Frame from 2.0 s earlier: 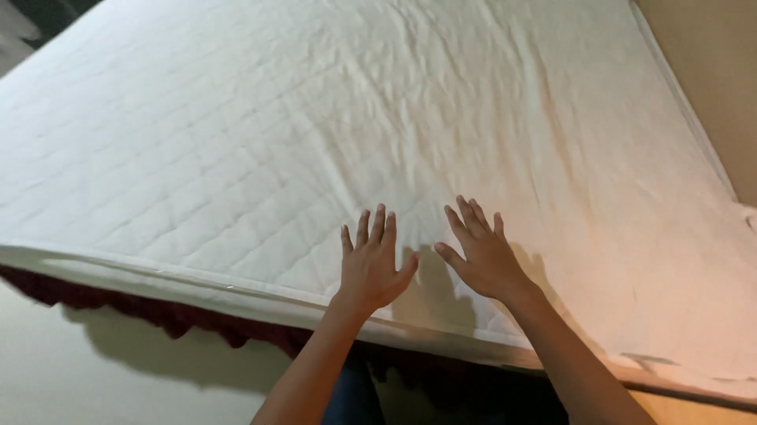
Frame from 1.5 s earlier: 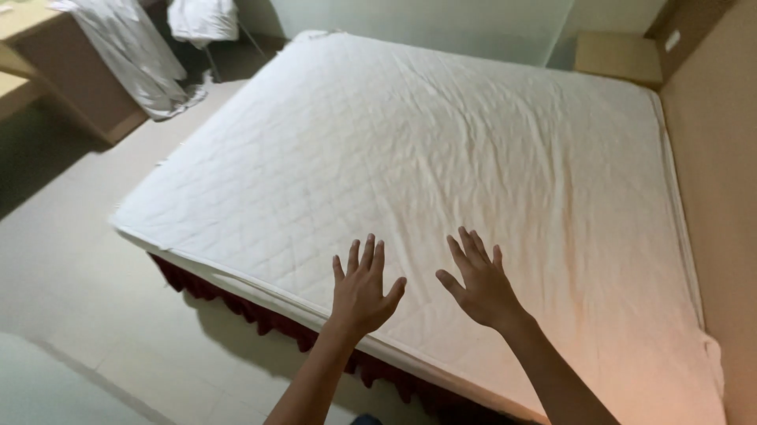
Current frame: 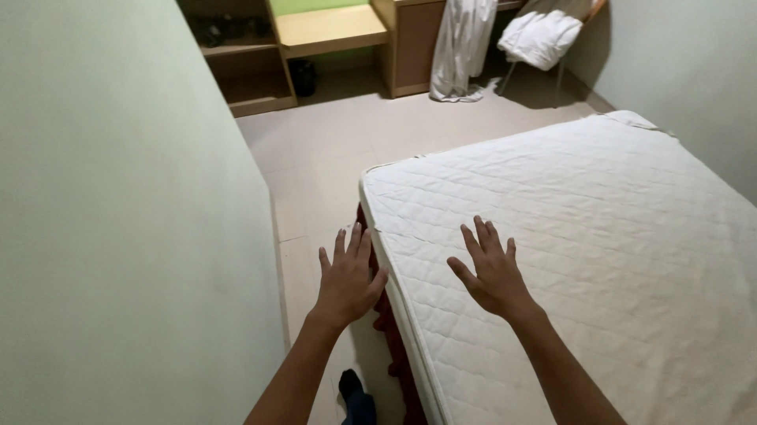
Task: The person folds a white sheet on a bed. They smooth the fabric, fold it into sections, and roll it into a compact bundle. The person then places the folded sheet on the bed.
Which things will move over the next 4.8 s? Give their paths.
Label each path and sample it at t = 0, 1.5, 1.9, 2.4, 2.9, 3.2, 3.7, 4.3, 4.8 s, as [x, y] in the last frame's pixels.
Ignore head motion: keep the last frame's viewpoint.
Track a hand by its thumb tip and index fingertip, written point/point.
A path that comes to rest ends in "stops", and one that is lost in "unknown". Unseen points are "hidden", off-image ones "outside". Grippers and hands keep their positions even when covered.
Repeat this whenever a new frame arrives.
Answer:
left hand: [385, 271]/[364, 231] [340, 71]/[325, 57] [325, 49]/[312, 38] [318, 27]/[308, 18] [329, 3]/outside outside outside outside outside
right hand: [450, 262]/[465, 227] [381, 69]/[389, 55] [359, 48]/[366, 36] [347, 25]/[354, 16] [352, 5]/outside outside outside outside outside

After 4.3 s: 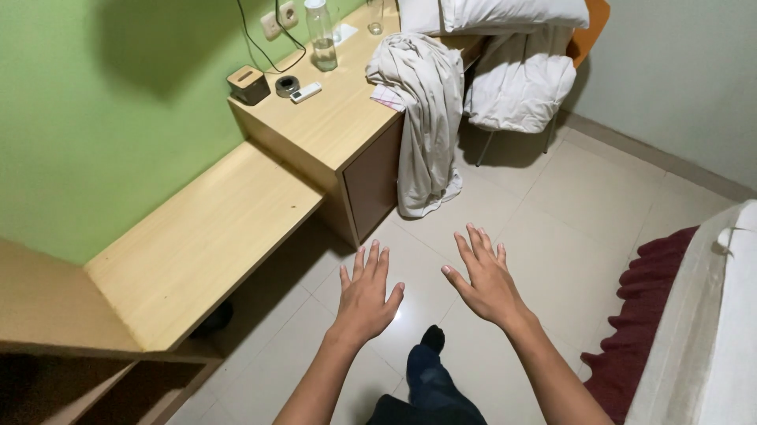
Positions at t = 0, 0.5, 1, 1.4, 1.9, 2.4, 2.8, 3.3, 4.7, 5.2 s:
white bed sheet: [426, 112] [426, 112] [426, 112] [426, 112] [426, 112] [426, 112] [395, 54] [407, 46] [597, 53] [677, 124]
left hand: [399, 286]/[383, 250] [418, 203]/[400, 174] [410, 124]/[394, 101] [400, 80]/[387, 59] [397, 57]/[385, 40] [388, 44]/[372, 33] [376, 51]/[349, 49] [395, 50]/[387, 28] [600, 16]/outside [722, 73]/outside
right hand: [445, 271]/[458, 235] [464, 192]/[473, 163] [448, 115]/[455, 91] [434, 71]/[445, 49] [428, 46]/[440, 25] [417, 28]/[428, 5] [402, 45]/[410, 17] [421, 41]/[413, 8] [678, 29]/outside outside

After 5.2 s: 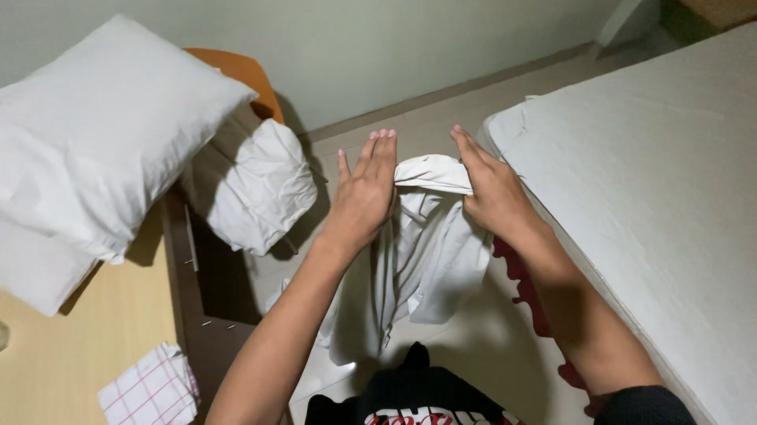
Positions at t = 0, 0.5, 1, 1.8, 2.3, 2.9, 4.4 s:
white bed sheet: [416, 248] [437, 230] [462, 200] [511, 138] [523, 128] [505, 178] [470, 174]
left hand: [384, 181]/[388, 134] [454, 140]/[476, 92] [444, 108]/[456, 71] [514, 7]/outside outside [591, 101]/[607, 59] [542, 118]/[569, 90]
right hand: [475, 187]/[457, 127] [488, 201]/[497, 155] [585, 149]/[585, 105] [649, 56]/[661, 10] [647, 54]/[671, 13] [596, 99]/[615, 70] [560, 111]/[581, 79]

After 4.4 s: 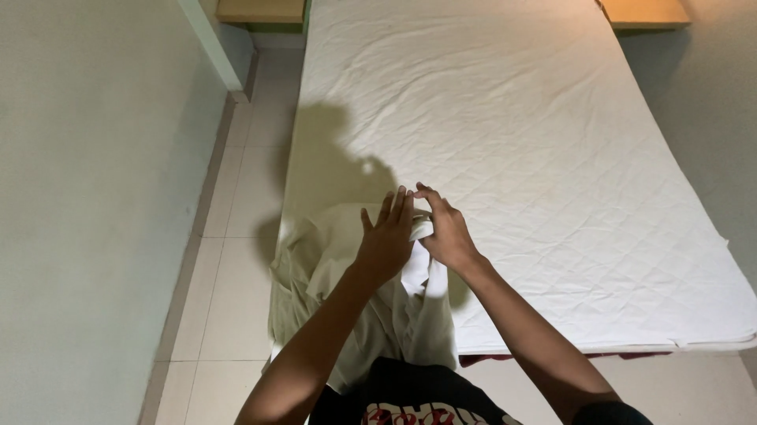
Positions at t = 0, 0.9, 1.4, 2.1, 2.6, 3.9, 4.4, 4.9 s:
white bed sheet: [378, 301] [389, 291] [382, 298] [377, 303] [378, 315] [382, 308] [366, 307] [359, 308]
left hand: [409, 238]/[407, 197] [346, 214]/[340, 171] [364, 219]/[361, 170] [349, 227]/[350, 186] [352, 262]/[343, 219] [389, 240]/[394, 210] [403, 262]/[376, 219] [430, 283]/[414, 259]
right hand: [428, 233]/[417, 193] [491, 217]/[486, 205] [452, 265]/[457, 263] [420, 288]/[444, 252] [444, 267]/[455, 233] [455, 252]/[444, 210] [429, 242]/[412, 196] [424, 245]/[409, 195]

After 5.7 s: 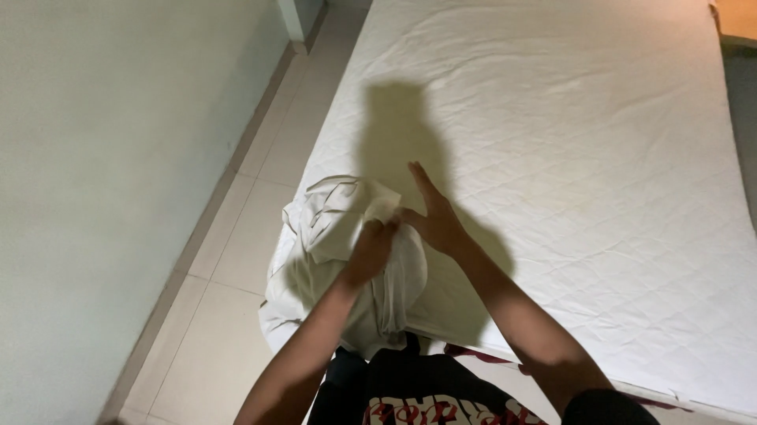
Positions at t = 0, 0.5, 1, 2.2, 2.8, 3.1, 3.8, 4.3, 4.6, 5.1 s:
white bed sheet: [341, 262] [337, 270] [335, 274] [306, 280] [306, 280] [306, 280] [306, 280] [306, 280] [297, 279] [295, 282]
left hand: [389, 226]/[389, 229] [400, 233]/[395, 233] [388, 280]/[388, 265] [367, 275]/[380, 246] [347, 284]/[366, 258] [330, 290]/[350, 264] [312, 313]/[334, 293] [348, 290]/[371, 278] [354, 290]/[376, 282] [360, 287]/[379, 286]
right hand: [397, 219]/[412, 165] [392, 234]/[413, 200] [400, 250]/[420, 205] [402, 294]/[434, 271] [389, 321]/[431, 311] [371, 339]/[414, 332] [341, 345]/[380, 347] [354, 314]/[391, 316] [355, 314]/[384, 315] [347, 310]/[366, 302]

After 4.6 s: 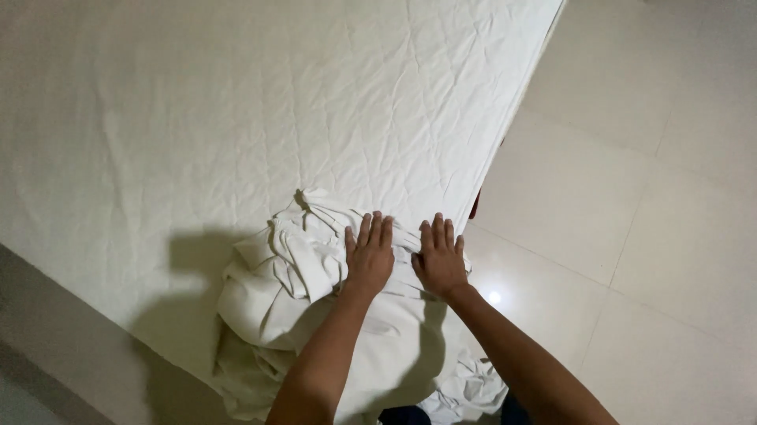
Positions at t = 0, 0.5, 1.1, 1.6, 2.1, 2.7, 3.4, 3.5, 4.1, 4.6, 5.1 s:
white bed sheet: [349, 319] [356, 315] [351, 318] [347, 308] [351, 305] [339, 301] [358, 326] [360, 320] [337, 300] [338, 293] [332, 290]
left hand: [388, 248]/[387, 218] [393, 230]/[400, 207] [377, 263]/[401, 215] [399, 254]/[404, 228] [381, 265]/[390, 234] [405, 293]/[404, 247] [369, 242]/[372, 216] [355, 241]/[359, 214] [329, 225]/[332, 186] [297, 209]/[294, 172] [317, 204]/[318, 175]
right hand: [415, 257]/[427, 222] [414, 257]/[413, 229] [416, 275]/[421, 242] [398, 266]/[407, 229] [406, 277]/[407, 244] [409, 292]/[406, 255] [402, 259]/[409, 225] [419, 247]/[416, 204] [344, 235]/[340, 185] [379, 235]/[380, 191] [346, 212]/[334, 155]

